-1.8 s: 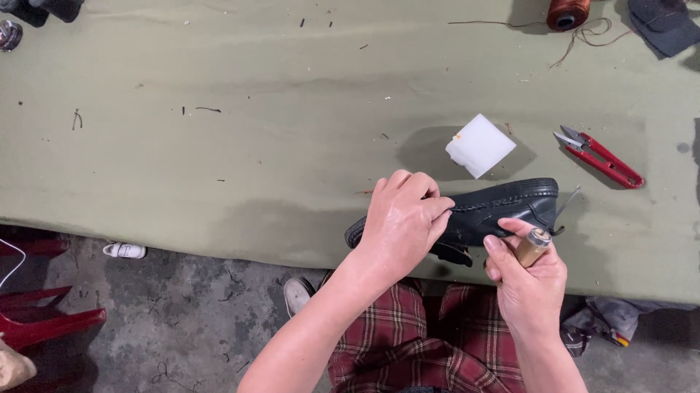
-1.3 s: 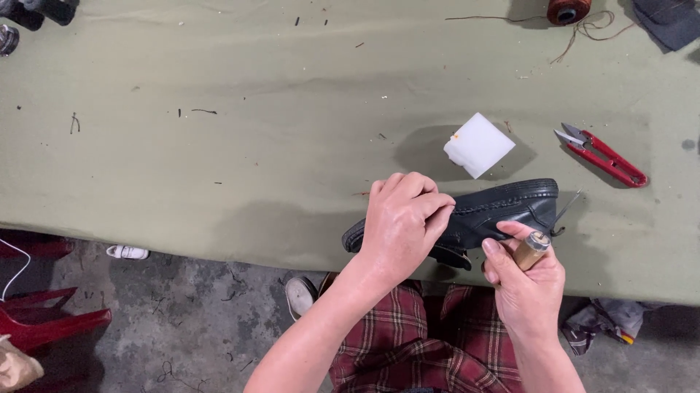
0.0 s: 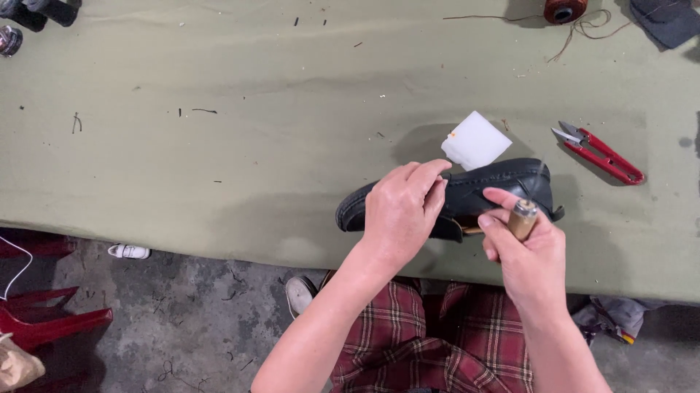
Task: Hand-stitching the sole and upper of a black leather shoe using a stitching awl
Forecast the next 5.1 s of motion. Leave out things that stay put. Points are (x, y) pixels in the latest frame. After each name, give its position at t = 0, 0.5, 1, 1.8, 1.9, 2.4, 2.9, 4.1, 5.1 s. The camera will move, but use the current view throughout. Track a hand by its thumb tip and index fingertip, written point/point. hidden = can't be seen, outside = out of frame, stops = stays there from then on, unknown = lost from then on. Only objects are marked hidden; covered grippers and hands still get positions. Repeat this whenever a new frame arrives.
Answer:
black leather shoe: (457, 199) (452, 193) (447, 187) (444, 180) (444, 180) (443, 188) (442, 198) (442, 193) (436, 171)
wooden-handled stitching awl: (524, 214) (512, 188) (493, 185) (489, 245) (485, 245) (488, 256) (488, 263) (482, 241) (458, 186)
left hand: (437, 180)/(444, 169) (454, 192)/(446, 168) (449, 217)/(433, 160) (434, 215)/(411, 168) (435, 216)/(411, 170) (434, 224)/(412, 178) (434, 231)/(415, 186) (431, 222)/(413, 176) (431, 188)/(410, 150)
right hand: (482, 219)/(491, 192) (483, 207)/(479, 174) (475, 200)/(470, 168) (472, 259)/(478, 224) (471, 261)/(478, 226) (477, 272)/(481, 239) (476, 281)/(483, 244) (478, 256)/(492, 230) (462, 198)/(465, 179)

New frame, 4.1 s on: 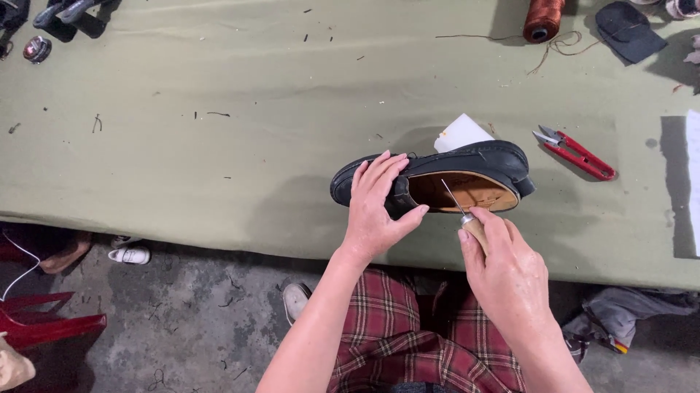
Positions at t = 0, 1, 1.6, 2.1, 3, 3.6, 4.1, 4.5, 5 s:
black leather shoe: (433, 178) (428, 163) stops
wooden-handled stitching awl: (469, 222) (449, 176) (446, 181) (445, 182) (445, 182) (432, 167) (431, 174) stops
left hand: (424, 205)/(407, 162) (424, 177)/(405, 145) (426, 183)/(406, 147) (427, 185)/(406, 148) (429, 186)/(408, 149) (420, 171)/(400, 143) (413, 140)/(409, 141) (405, 141)/(413, 142) (407, 141)/(412, 141)
right hand: (466, 234)/(478, 212) (452, 186)/(455, 171) (447, 191)/(452, 177) (445, 191)/(452, 176) (445, 194)/(452, 178) (433, 182)/(437, 160) (432, 188)/(440, 169) (431, 187)/(439, 170) (431, 188)/(442, 175)

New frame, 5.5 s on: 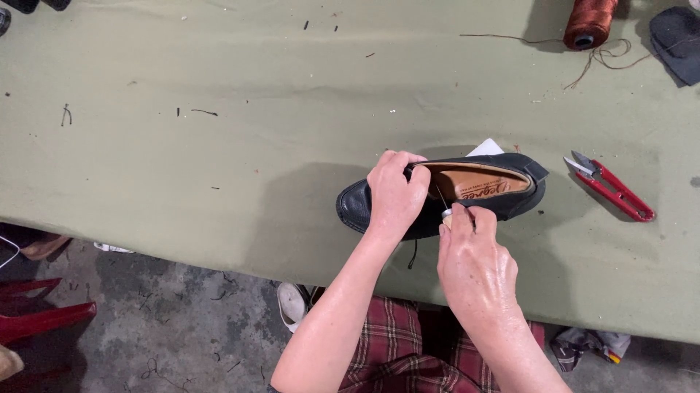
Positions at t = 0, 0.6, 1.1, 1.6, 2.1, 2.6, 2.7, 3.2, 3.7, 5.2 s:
black leather shoe: (441, 194) (442, 197) (443, 203) (445, 205) stops
wooden-handled stitching awl: (448, 215) (455, 217) (456, 218) (457, 220) (459, 224) (471, 217) (470, 220) (467, 224) (466, 222) (469, 230)
left hand: (419, 170)/(427, 165) (418, 176)/(431, 167) (419, 182)/(432, 170) (418, 188)/(433, 176) stops
right hand: (446, 229)/(459, 211) (455, 230)/(465, 203) (464, 238)/(462, 208) (457, 235)/(465, 209) (458, 244)/(466, 212) (477, 237)/(477, 212) (474, 240)/(476, 216) (470, 239)/(481, 219) (471, 241)/(480, 213) (474, 251)/(480, 225)

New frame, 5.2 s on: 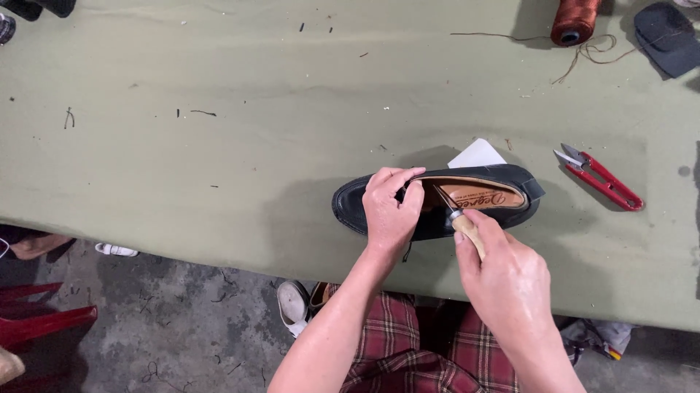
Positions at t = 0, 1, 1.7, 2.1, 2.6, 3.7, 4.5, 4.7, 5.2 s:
black leather shoe: (437, 201) (436, 199) (429, 187) (430, 185) (439, 193) (452, 242) (449, 256) (448, 252) (447, 248)
wooden-handled stitching awl: (459, 219) (439, 219) (431, 196) (435, 194) (444, 218) (465, 273) (464, 286) (464, 283) (461, 279)
left hand: (412, 184)/(425, 172) (411, 183)/(424, 173) (412, 176)/(420, 170) (416, 174)/(422, 167) (425, 188)/(427, 181) (455, 274)/(440, 247) (450, 286)/(429, 267) (454, 283)/(425, 251) (449, 276)/(422, 234)
right hand: (464, 240)/(470, 214) (435, 238)/(449, 210) (437, 227)/(436, 195) (435, 213)/(440, 191) (444, 229)/(452, 202) (459, 279)/(468, 266) (456, 291)/(458, 281) (455, 286)/(459, 282) (454, 289)/(452, 282)

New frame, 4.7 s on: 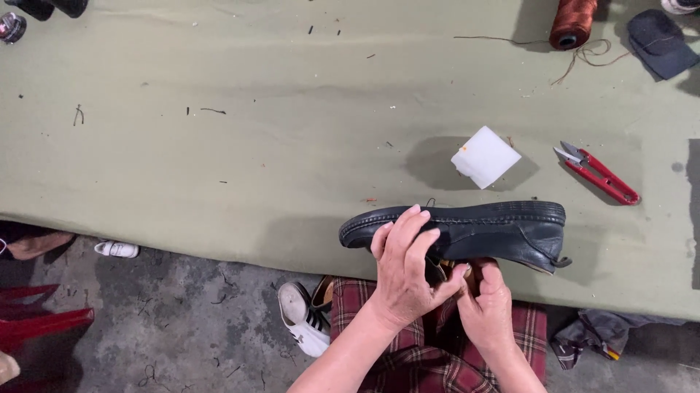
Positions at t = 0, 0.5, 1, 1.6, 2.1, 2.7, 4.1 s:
black leather shoe: (456, 234) (456, 230) (458, 233) (454, 234) (453, 218) (450, 189) (449, 188)
wooden-handled stitching awl: (468, 273) (465, 269) (466, 264) (466, 264) (468, 253) (461, 206) (461, 197)
left hand: (462, 263)/(434, 233) (457, 257)/(431, 217) (453, 251)/(436, 216) (440, 245)/(434, 217) (449, 222)/(440, 204) (450, 183)/(432, 174) (452, 187)/(431, 174)
right hand: (459, 276)/(463, 272) (459, 278)/(456, 272) (478, 274)/(475, 256) (469, 274)/(472, 253) (463, 261)/(477, 236) (457, 219)/(467, 203) (460, 199)/(456, 196)

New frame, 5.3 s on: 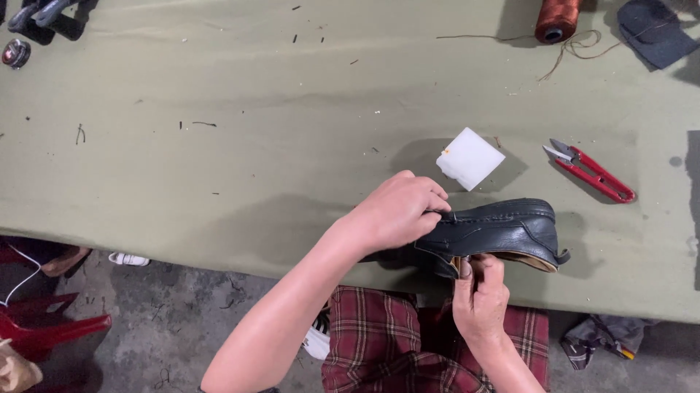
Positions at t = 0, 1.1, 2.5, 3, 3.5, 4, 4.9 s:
black leather shoe: (465, 235) (463, 236) (471, 236) (510, 233) (481, 237) (461, 233) (463, 226)
left hand: (430, 211)/(447, 214) (434, 221)/(439, 225) (439, 220)/(448, 230) (466, 222)/(477, 234) (456, 208)/(464, 219) (454, 206)/(452, 192) (426, 207)/(429, 215)

